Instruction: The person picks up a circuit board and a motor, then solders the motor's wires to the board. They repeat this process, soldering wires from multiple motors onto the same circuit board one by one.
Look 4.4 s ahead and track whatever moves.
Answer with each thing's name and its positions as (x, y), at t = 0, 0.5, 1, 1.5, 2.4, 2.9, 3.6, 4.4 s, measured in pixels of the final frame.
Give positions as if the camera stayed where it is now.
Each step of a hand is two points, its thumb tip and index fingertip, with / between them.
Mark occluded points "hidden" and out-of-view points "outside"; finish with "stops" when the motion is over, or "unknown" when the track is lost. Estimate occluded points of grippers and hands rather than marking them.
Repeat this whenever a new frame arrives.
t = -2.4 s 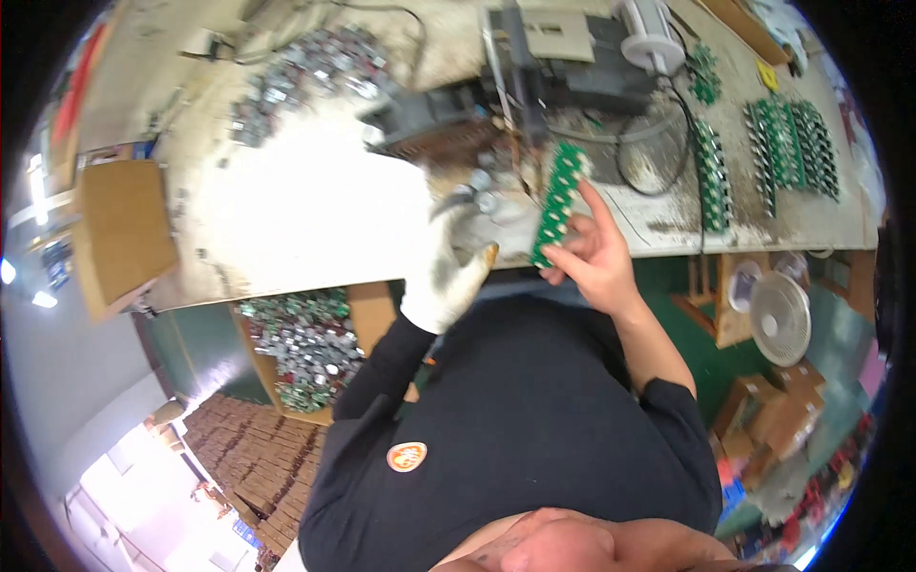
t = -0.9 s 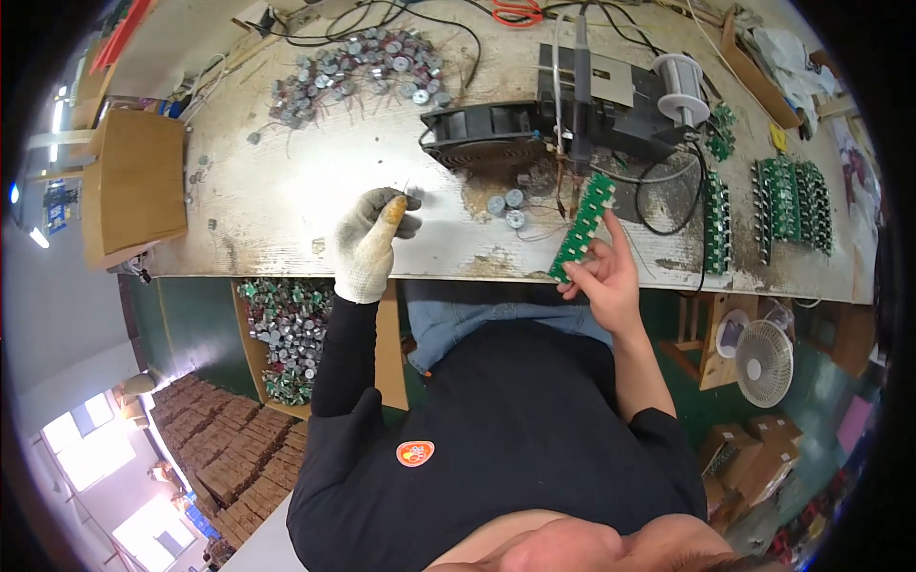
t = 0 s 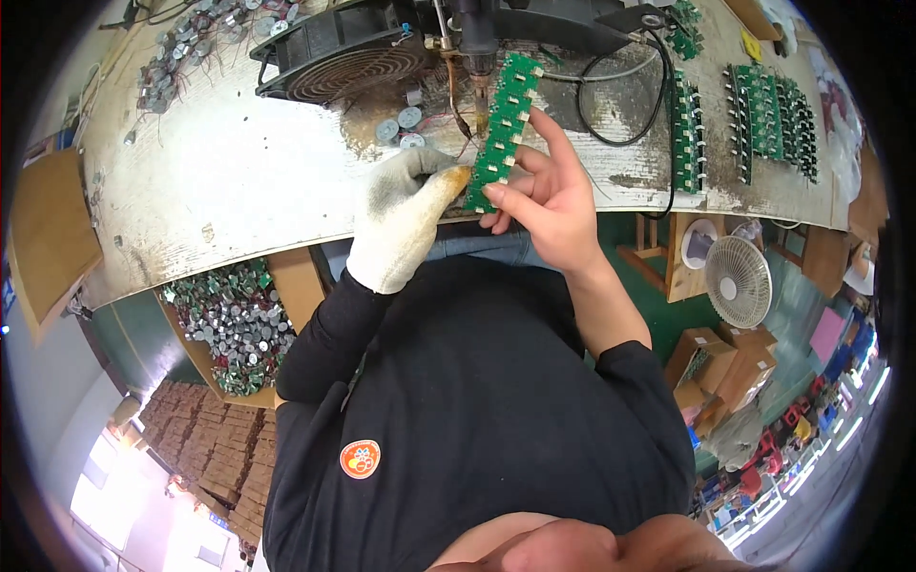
small silver motor with wires: hidden hidden hidden hidden hidden hidden (281, 9) (259, 156)
left hand: (455, 168)/(460, 175) (460, 161)/(463, 169) (462, 160)/(465, 169) (460, 163)/(464, 168) (456, 159)/(465, 159) (385, 185)/(378, 154) (287, 7)/(279, 1) (226, 148)/(243, 134)

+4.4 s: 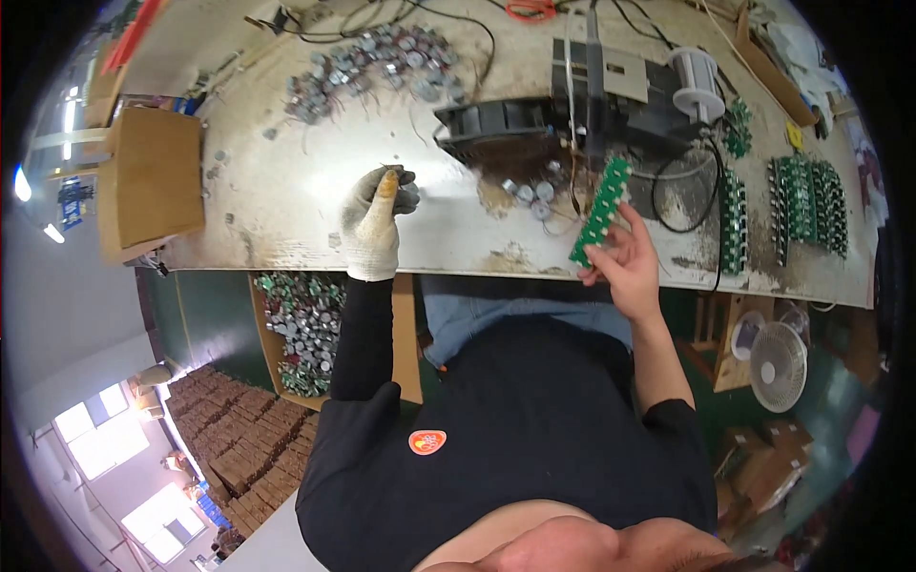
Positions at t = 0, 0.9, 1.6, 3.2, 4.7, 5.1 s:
small silver motor with wires: (409, 192) hidden (543, 209) hidden hidden hidden
left hand: (387, 175)/(398, 170) (552, 238)/(554, 239) (558, 229)/(561, 232) (565, 230)/(564, 231) (407, 159)/(394, 150) (434, 100)/(419, 90)

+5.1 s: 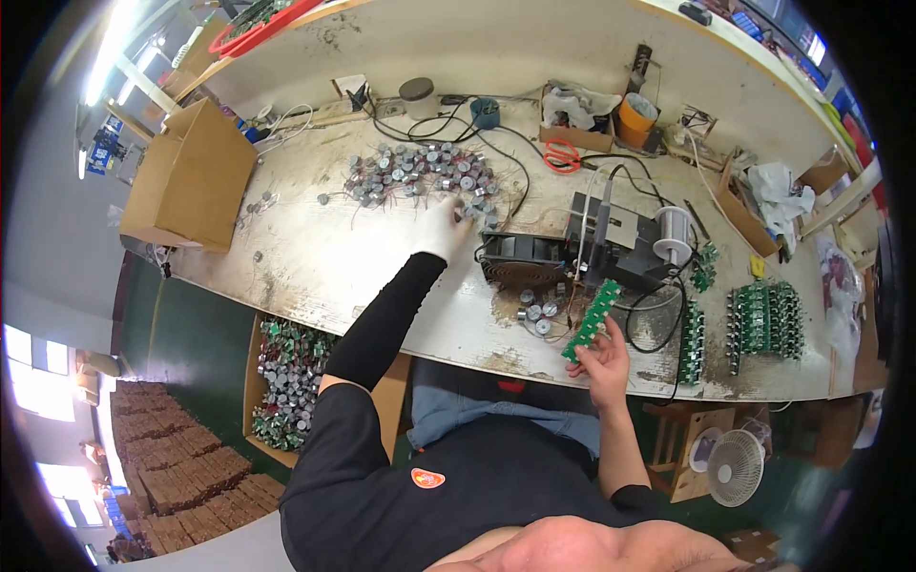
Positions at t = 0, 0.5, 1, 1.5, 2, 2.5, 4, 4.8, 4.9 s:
small silver motor with wires: (467, 212) (439, 285) (440, 293) (441, 303) (469, 312) (496, 321) (527, 311) stops
left hand: (470, 219)/(459, 208) (439, 264)/(445, 263) (418, 287)/(417, 280) (432, 292)/(435, 283) (449, 297)/(453, 291) (518, 342)/(514, 339) (552, 338)/(550, 342) stops

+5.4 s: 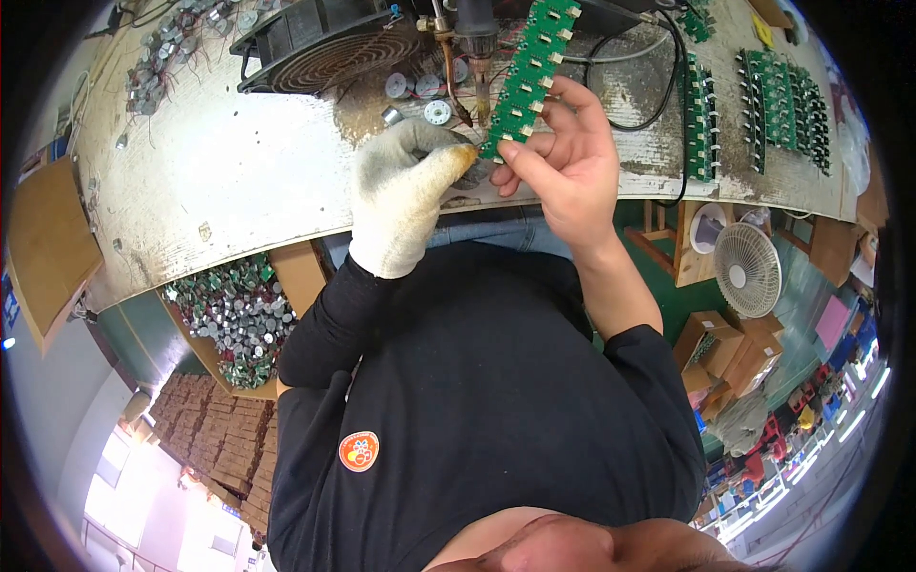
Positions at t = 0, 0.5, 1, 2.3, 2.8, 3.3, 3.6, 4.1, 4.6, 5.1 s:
green circuit board strip: (530, 77) (531, 76) (533, 75) (271, 232) (240, 140) (230, 125) (219, 135) (231, 116) (246, 105) (235, 144)
left hand: (459, 148)/(458, 150) (457, 144)/(459, 150) (464, 143)/(466, 146) (287, 242)/(277, 207) (257, 145)/(269, 131) (235, 137)/(232, 125) (229, 141)/(225, 128) (239, 129)/(239, 115) (247, 128)/(246, 111) (229, 175)/(227, 150)

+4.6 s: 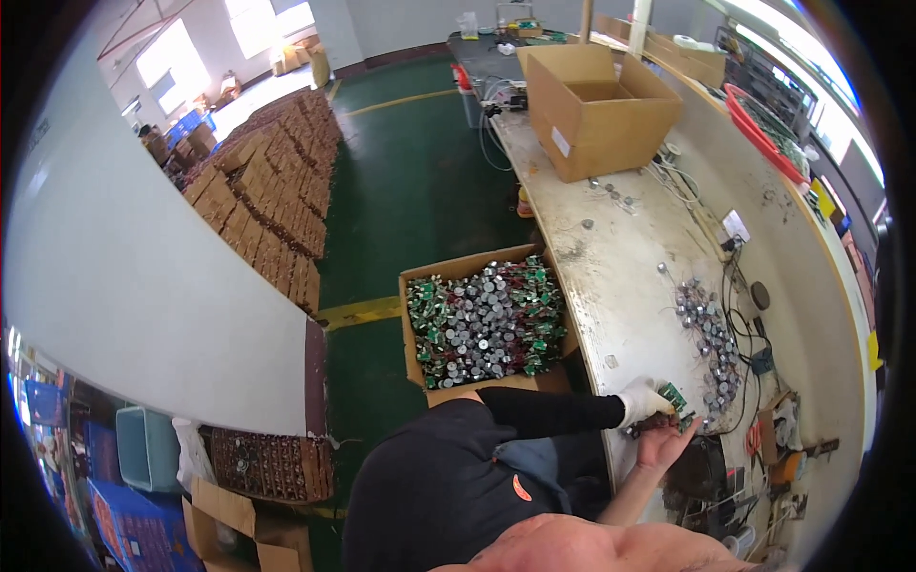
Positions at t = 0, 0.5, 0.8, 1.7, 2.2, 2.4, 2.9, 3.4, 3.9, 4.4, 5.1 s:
green circuit board strip: (676, 402) (657, 393) (655, 391) (660, 389) (625, 365) (558, 322) (530, 264) hidden hidden hidden hidden
pile of small silver motors: (710, 340) (710, 340) (710, 340) (710, 340) (710, 340) (710, 340) (710, 340) (710, 340) (710, 340) (708, 345) (692, 387)
left hand: (671, 410)/(674, 403) (646, 390)/(651, 381) (642, 380)/(649, 377) (633, 397)/(645, 384) (639, 385)/(637, 387) (581, 339)/(578, 343) (528, 274)/(513, 253) (558, 261)/(554, 231) (674, 278)/(660, 249) (708, 307)/(706, 279) (732, 385)/(742, 360)
right hand: (691, 418)/(679, 408) (662, 390)/(657, 389) (664, 384)/(656, 384) (660, 380)/(648, 383) (612, 449)/(639, 436) (587, 478)/(596, 468) (568, 482)/(572, 476) (563, 489)/(566, 483) (562, 519)/(566, 515) (559, 542)/(559, 540) (559, 533)/(558, 531)

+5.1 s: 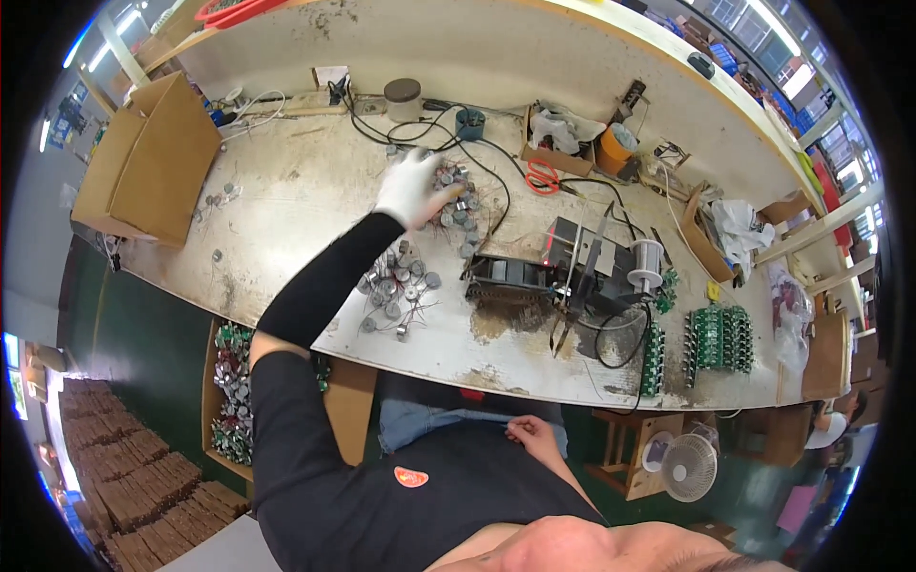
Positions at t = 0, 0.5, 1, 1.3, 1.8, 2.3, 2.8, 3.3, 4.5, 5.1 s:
pile of small silver motors: (415, 250) (406, 265) (394, 279) stops
green circuit board strip: (655, 360) (655, 360) (655, 360) (655, 360) (643, 349) (674, 376) (619, 376) (574, 382) (542, 390) (543, 386)
left hand: (457, 189)/(442, 160) (439, 225)/(430, 209) (402, 162)/(385, 147) (392, 161)/(382, 154) (387, 204)/(368, 199) (322, 212)/(324, 213) (439, 347)/(433, 342) (465, 349)/(457, 331) (531, 366)/(530, 371) (533, 361)/(529, 365)
right hand: (510, 426)/(509, 424) (521, 430)/(520, 429) (513, 429)/(513, 426) (580, 416)/(579, 415) (648, 357)/(648, 355) (686, 372)/(686, 362) (619, 388)/(621, 384) (574, 385)/(585, 376) (542, 391)/(546, 375) (543, 386)/(548, 370)

